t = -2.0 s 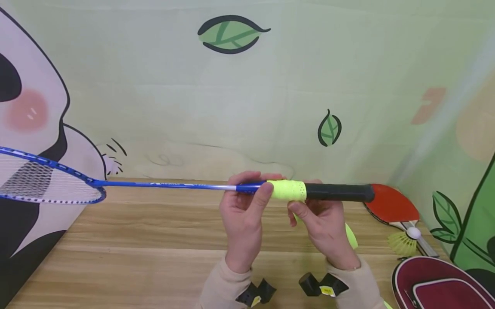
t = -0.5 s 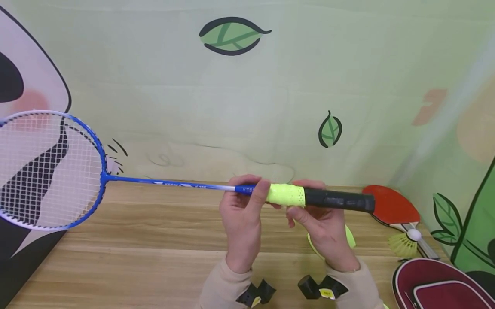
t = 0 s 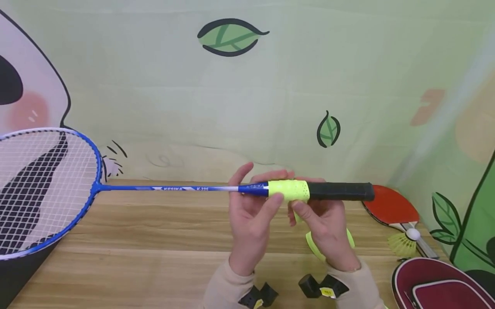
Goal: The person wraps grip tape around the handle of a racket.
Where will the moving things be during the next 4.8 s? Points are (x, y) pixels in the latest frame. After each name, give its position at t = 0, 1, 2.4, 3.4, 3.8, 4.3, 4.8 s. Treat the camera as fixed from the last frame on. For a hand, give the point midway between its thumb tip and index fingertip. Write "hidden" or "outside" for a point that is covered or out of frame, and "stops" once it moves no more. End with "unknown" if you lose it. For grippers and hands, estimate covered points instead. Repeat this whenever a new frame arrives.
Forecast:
blue and white badminton racket: (180, 189) (180, 184) (180, 181) (178, 189) (170, 188) (177, 184) (178, 185)
neon yellow grip tape: (295, 192) (301, 190) (295, 183) (295, 180) (295, 182) stops
right hand: (285, 188) (292, 192) (287, 183) (288, 176) (287, 182) (287, 187) (287, 183)

